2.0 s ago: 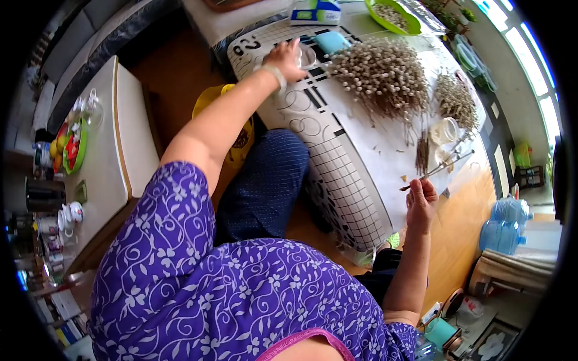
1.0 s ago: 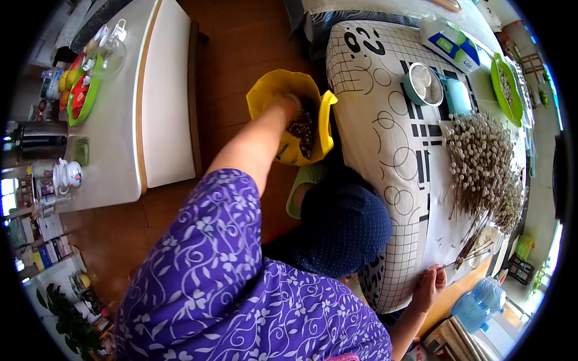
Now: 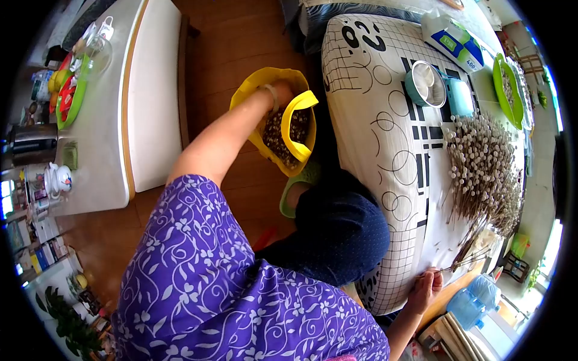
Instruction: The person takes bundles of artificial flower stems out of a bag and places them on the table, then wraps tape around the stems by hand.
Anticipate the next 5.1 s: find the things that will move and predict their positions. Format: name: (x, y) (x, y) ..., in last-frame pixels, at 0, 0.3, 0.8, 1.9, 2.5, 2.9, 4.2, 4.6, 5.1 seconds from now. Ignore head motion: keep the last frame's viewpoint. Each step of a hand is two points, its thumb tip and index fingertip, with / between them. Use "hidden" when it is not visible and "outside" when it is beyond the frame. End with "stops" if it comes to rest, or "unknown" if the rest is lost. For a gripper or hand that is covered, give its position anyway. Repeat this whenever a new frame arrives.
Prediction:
bundle of white-budded flower stems: hidden hidden hidden hidden hidden (306, 142) (369, 157) (477, 207) (459, 215)
left hand: (297, 103)/(293, 96) (295, 96)/(292, 86) (280, 111)/(277, 103) (277, 121)/(281, 114) (274, 115)/(273, 111) (286, 119)/(281, 113) (225, 113)/(234, 99) (426, 199)/(428, 187) (423, 216)/(424, 192)

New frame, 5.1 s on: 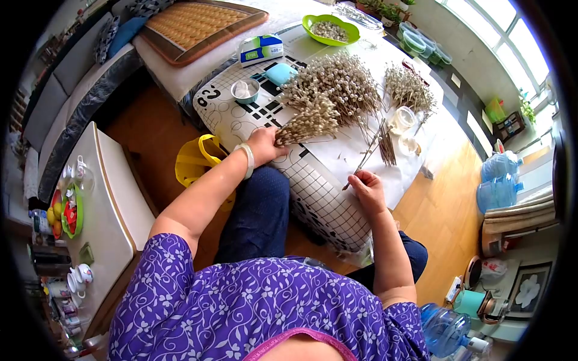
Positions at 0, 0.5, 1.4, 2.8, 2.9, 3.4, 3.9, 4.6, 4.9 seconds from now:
bundle of white-budded flower stems: (307, 124) (314, 135) (316, 140) stops
large pile of white-budded flower stems: (335, 86) (335, 86) (347, 88) (345, 87) (345, 87) (348, 89) (341, 89) (346, 84) (355, 78)
left hand: (287, 147)/(277, 136) (297, 145)/(281, 120) (316, 99)/(325, 102) (318, 107)/(328, 110) (318, 106)/(324, 108) (313, 100)/(309, 102) (298, 140)/(296, 125) (307, 99)/(314, 104) (344, 93)/(328, 96)

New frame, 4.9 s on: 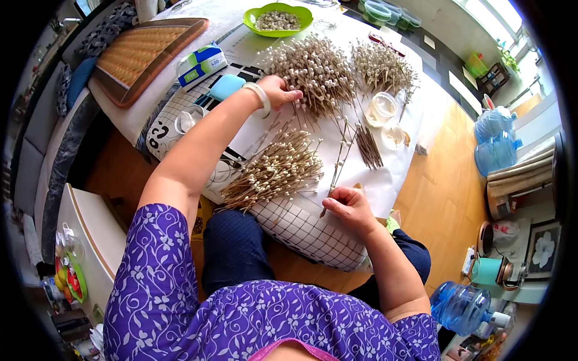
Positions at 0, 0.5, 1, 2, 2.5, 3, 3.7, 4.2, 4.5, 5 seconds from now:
bundle of white-budded flower stems: (275, 171) (275, 171) (300, 172) (251, 126) (246, 130) (241, 134) stops
small sprig of flower stems: (339, 167) (339, 167) (339, 168) (342, 168) (357, 181) (360, 172) (398, 158) (395, 147) (357, 131) (359, 117)
left hand: (302, 94)/(284, 101) (287, 109)/(265, 88) (289, 197)/(288, 151) (263, 142)/(238, 101) (284, 122)/(283, 119) (293, 110)/(297, 108) (368, 194)/(367, 201) (365, 186)/(365, 192) (350, 161)/(350, 166) (350, 157)/(351, 162)
right hand: (325, 203)/(329, 207) (325, 202)/(329, 207) (325, 202)/(328, 205) (327, 203)/(331, 207) (341, 213)/(346, 220) (344, 200)/(347, 208) (374, 188)/(370, 195) (370, 181)/(367, 185) (403, 162)/(400, 163) (397, 140)/(400, 139)

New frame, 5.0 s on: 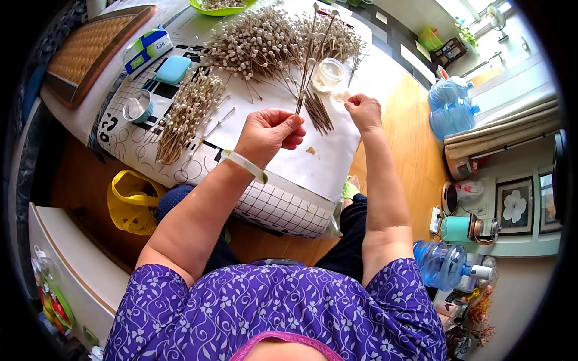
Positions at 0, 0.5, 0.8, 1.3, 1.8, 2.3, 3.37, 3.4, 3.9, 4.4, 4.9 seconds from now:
small sprig of flower stems: (305, 77) (300, 66) (294, 63) (291, 65) (301, 78) (295, 80) (295, 78) (295, 78) (291, 72) (288, 77) (297, 83)
short thin brown stick: hidden hidden hidden hidden hidden (315, 117) hidden hidden (299, 126) (297, 126) (299, 139)
left hand: (299, 117)/(301, 122) (294, 110)/(299, 115) (291, 105)/(295, 109) (291, 104)/(295, 110) (300, 114)/(303, 115) (296, 111)/(300, 112) (298, 110)/(301, 113) (298, 110)/(301, 112) (298, 108)/(300, 110) (298, 106)/(300, 108) (300, 111)/(303, 113)
right hand: (348, 103)/(351, 102) (360, 69)/(361, 70) (337, 69)/(336, 70) (359, 72)/(361, 72) (331, 120)/(330, 120) (328, 121)/(327, 119) (326, 122)/(325, 120) (326, 121)/(326, 120) (308, 131)/(310, 129) (306, 134)/(306, 129) (301, 142)/(304, 135)

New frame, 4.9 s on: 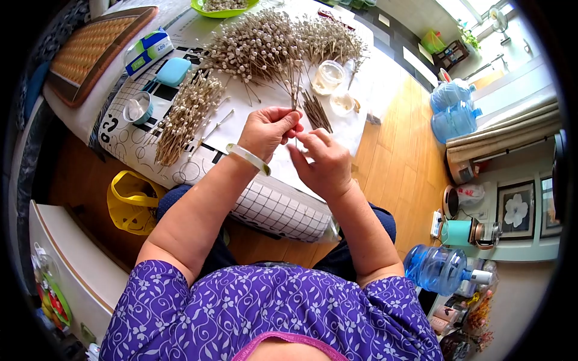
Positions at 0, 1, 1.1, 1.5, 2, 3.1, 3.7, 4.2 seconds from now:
small sprig of flower stems: (294, 86) (345, 96) (335, 98) (348, 95) (346, 97) (327, 102) (332, 102) (339, 101)
short thin brown stick: (296, 143) (291, 162) (294, 163) hidden hidden (301, 151) hidden hidden
left hand: (297, 114)/(300, 116) (312, 141)/(316, 148) (312, 140)/(315, 148) (315, 141)/(318, 140) (310, 137)/(311, 139) stops
right hand: (298, 146)/(301, 138) (321, 128)/(319, 132) (321, 127)/(318, 132) (323, 121)/(322, 127) (321, 122)/(316, 127) (361, 122)/(323, 114) (316, 141)/(313, 138) (322, 130)/(316, 127)

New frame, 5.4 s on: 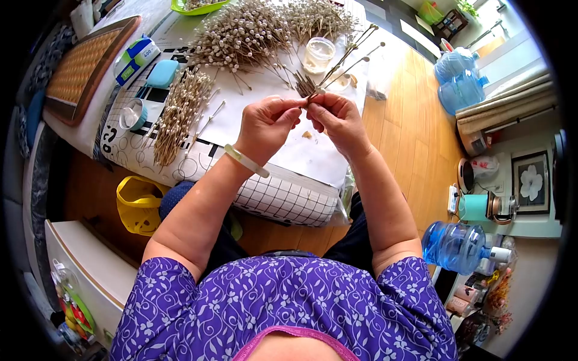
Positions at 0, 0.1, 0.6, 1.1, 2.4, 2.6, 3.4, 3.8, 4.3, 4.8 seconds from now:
small sprig of flower stems: (337, 72) (338, 74) (330, 70) (323, 76) (333, 77) (331, 80) (324, 75) (326, 76) (324, 77) (310, 82)
left hand: (298, 112)/(304, 103) (298, 113)/(306, 104) (296, 111)/(299, 100) (298, 115)/(301, 119) (302, 115)/(303, 122) (303, 117)/(303, 122) (302, 115)/(304, 121) (306, 119)/(306, 126) (305, 117)/(302, 123) (304, 114)/(308, 112)

